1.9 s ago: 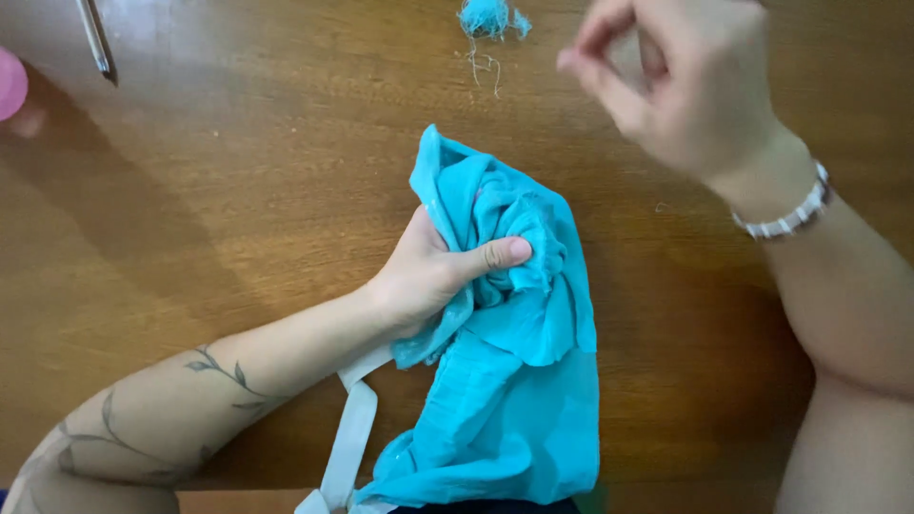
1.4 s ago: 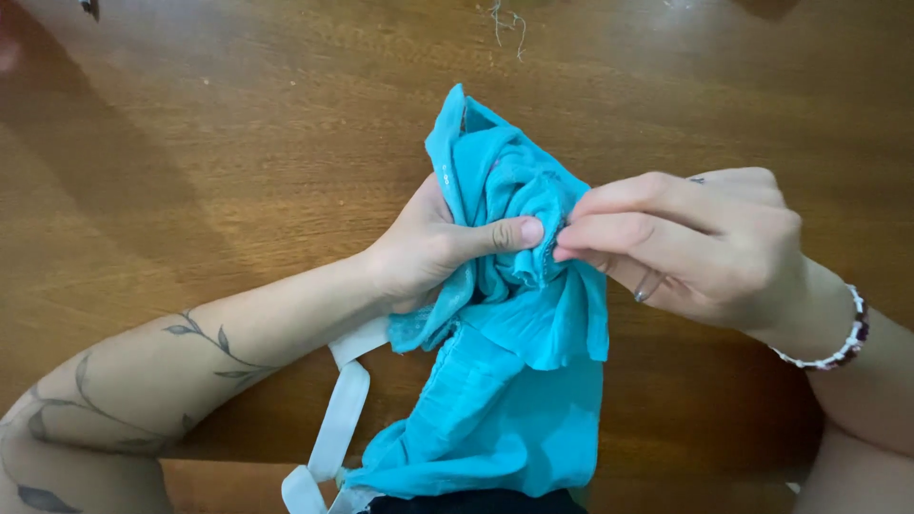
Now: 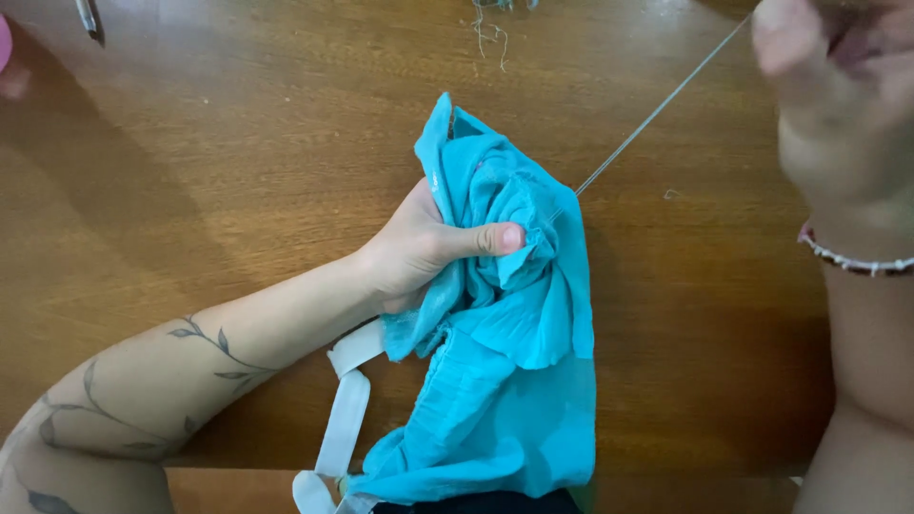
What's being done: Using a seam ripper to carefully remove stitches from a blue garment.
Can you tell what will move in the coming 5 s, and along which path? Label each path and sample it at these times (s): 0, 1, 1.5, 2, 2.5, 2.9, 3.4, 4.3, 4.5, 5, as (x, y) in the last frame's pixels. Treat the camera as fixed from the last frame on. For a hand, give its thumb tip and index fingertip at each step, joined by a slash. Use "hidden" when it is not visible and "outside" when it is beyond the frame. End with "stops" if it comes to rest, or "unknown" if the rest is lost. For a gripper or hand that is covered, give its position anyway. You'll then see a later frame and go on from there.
seam ripper with clear handle: hidden hidden hidden hidden (647, 222) (688, 211) hidden hidden hidden (650, 247)
long strand of light blue thread: (660, 109) (550, 230) (599, 216) (684, 156) (550, 223) (567, 215) (631, 214) (661, 223) (610, 237) (601, 277)
left hand: (517, 236)/(529, 187) (522, 241)/(530, 210) (524, 251)/(528, 211) (523, 251)/(537, 215) (533, 249)/(544, 206) (533, 256)/(538, 206) (528, 260)/(531, 210) (518, 234)/(528, 198) (523, 248)/(538, 205) (529, 255)/(550, 209)
right hand: outside/(801, 45) (565, 223)/(563, 229) (660, 152)/(657, 163) (836, 12)/(812, 100) (548, 249)/(560, 229) (582, 222)/(588, 225) (714, 136)/(698, 156) (760, 201)/(772, 218) (594, 268)/(594, 231) (590, 252)/(578, 241)

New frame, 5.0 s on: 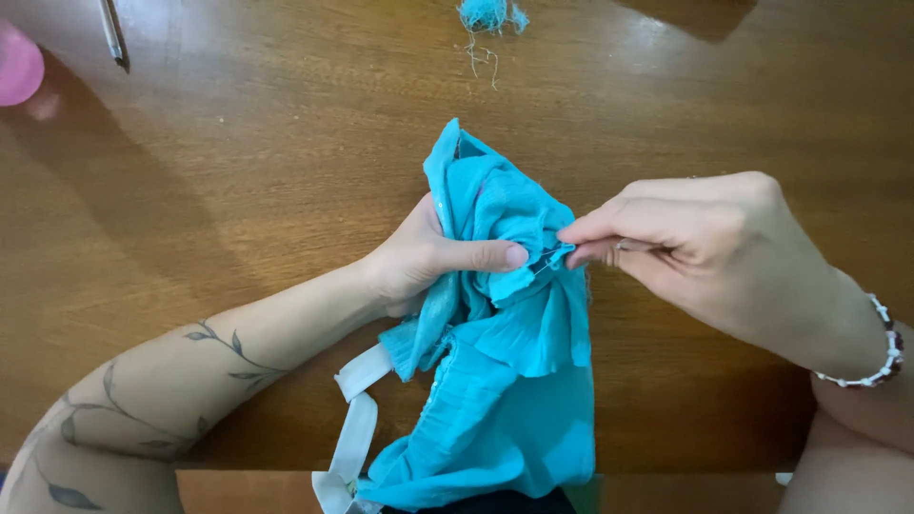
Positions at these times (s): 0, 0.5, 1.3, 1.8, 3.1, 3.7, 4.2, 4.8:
turquoise garment with white elastic: (503, 336) (500, 338) (504, 340) (498, 344) (484, 341) (493, 336) (487, 340) (475, 343)
seam ripper with clear handle: (636, 247) (661, 241) (712, 227) (834, 146) hidden (776, 201) (753, 193) (621, 201)
long strand of light blue thread: (587, 286) (587, 286) (587, 286) hidden (548, 249) (595, 181) (611, 161) (567, 231)
left hand: (522, 257)/(543, 215) (517, 241)/(524, 239) (528, 268)/(535, 216) (531, 277)/(534, 241) (514, 228)/(509, 219) (531, 255)/(503, 205) (560, 207)/(562, 207) (529, 170)/(513, 176)
right hand: (580, 253)/(568, 244) (646, 196)/(622, 216) (590, 221)/(594, 228) (679, 158)/(667, 183) (565, 265)/(569, 285) (612, 208)/(603, 212) (613, 168)/(609, 164) (627, 198)/(600, 185)

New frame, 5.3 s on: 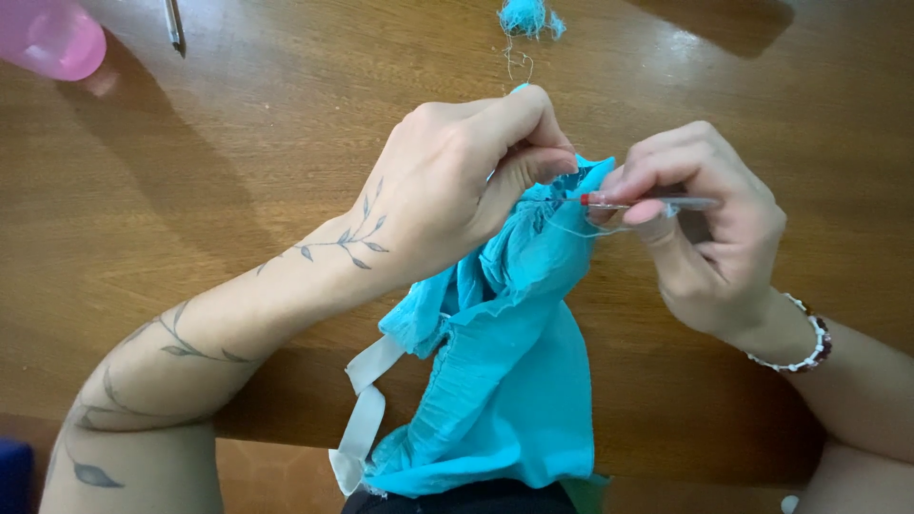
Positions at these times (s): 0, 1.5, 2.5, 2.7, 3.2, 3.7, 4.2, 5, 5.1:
turquoise garment with white elastic: (500, 326) (507, 315) (515, 337) (515, 337) (515, 337) (513, 356) (544, 335) (532, 316) (531, 317)
seam ripper with clear handle: (646, 201) (685, 181) hidden hidden (697, 309) stops
long strand of light blue thread: (593, 231) (645, 208) (664, 263) (669, 276) (749, 200) (706, 157) (613, 202) (582, 80) (583, 81)
left hand: (568, 155)/(543, 160) (587, 185)/(593, 182) (627, 203)/(607, 251) (663, 273)/(634, 312) (751, 194)/(705, 253) (700, 169)/(664, 205) (594, 207)/(548, 216) (601, 103)/(528, 148) (602, 106)/(523, 151)
right hand: (643, 208)/(618, 195) (665, 192)/(649, 174) (747, 238)/(792, 210) (650, 244)/(685, 259) (630, 238)/(639, 206) (580, 214)/(573, 212) (582, 242)/(595, 225) (578, 248)/(589, 221) (580, 252)/(592, 227)

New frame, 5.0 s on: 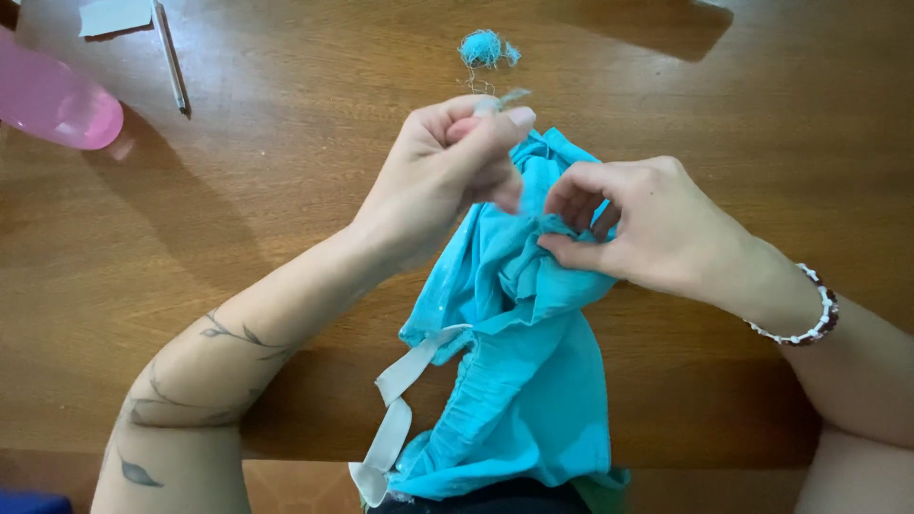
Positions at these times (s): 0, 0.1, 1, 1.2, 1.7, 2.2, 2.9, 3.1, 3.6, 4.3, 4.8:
long strand of light blue thread: (503, 100) (504, 101) hidden hidden (572, 168) (571, 155) (570, 138) (564, 127) (539, 118) (500, 52) (482, 61)
left hand: (525, 117)/(471, 162) (527, 119)/(468, 164) (562, 228)/(552, 201) (558, 202)/(541, 214) (546, 162)/(549, 206) (529, 128)/(534, 170) (539, 139)/(559, 159) (532, 136)/(541, 134) (520, 163)/(553, 116) (520, 247)/(521, 208) (530, 266)/(524, 230)
right hand: (545, 248)/(553, 222) (547, 251)/(557, 228) (571, 210)/(568, 164) (573, 200)/(584, 167) (600, 161)/(612, 162) (543, 225)/(580, 123) (576, 150)/(586, 151) (574, 135)/(585, 124) (544, 157)/(533, 131) (498, 41)/(497, 37) (501, 75)/outside

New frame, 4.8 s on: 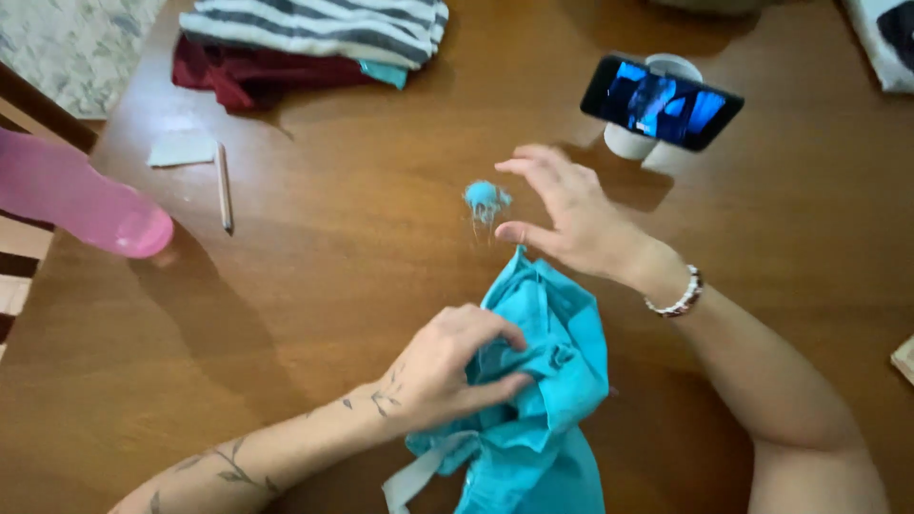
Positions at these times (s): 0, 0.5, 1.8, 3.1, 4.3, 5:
turquoise garment with white elastic: (526, 400) (526, 400) (522, 434) (541, 448) (531, 440) (537, 444)
left hand: (526, 379)/(521, 348) (525, 387)/(511, 381) (528, 468)/(548, 466) (551, 443)/(555, 421) (555, 444)/(559, 426) (549, 439)/(557, 442)
right hand: (501, 227)/(500, 170) (593, 375)/(589, 339) (572, 388)/(575, 373) (582, 449)/(575, 441) (571, 446)/(574, 436) (595, 421)/(596, 413)

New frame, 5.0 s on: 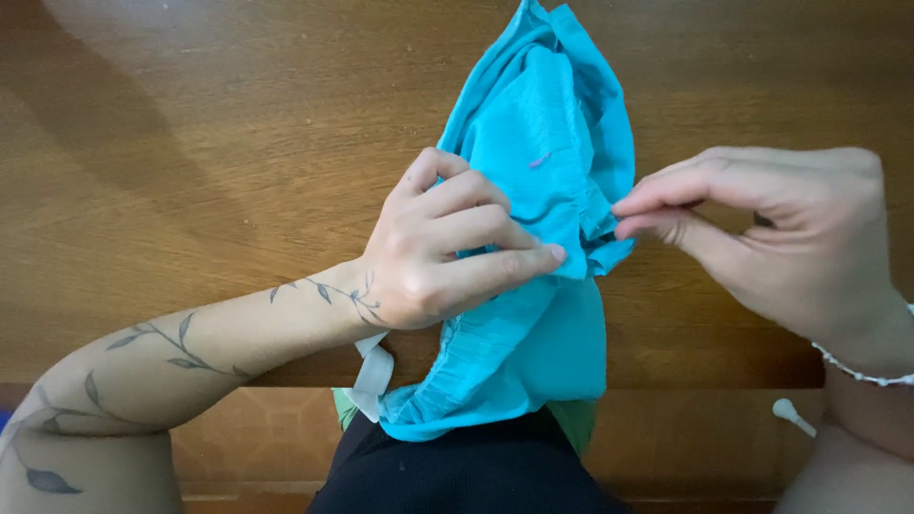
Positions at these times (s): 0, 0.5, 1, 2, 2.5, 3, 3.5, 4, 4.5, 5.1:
turquoise garment with white elastic: (531, 250) (530, 256) (516, 254) (485, 251) (468, 259) (464, 267) (469, 280) (471, 262) (451, 263) (448, 267)
left hand: (548, 247)/(559, 251) (560, 279)/(577, 220) (579, 202)/(578, 177) (561, 181)/(558, 175) (562, 206)/(562, 196) (561, 190)/(566, 184) (557, 149)/(550, 147) (360, 34)/(392, 61) (429, 111)/(435, 106) (459, 109)/(450, 112)
right hand: (618, 223)/(622, 213) (583, 228)/(588, 217) (632, 209)/(640, 210) (711, 150)/(692, 195) outside outside (535, 294)/(597, 199) (628, 205)/(625, 192) (523, 309)/(541, 138) (549, 196)/(549, 196)

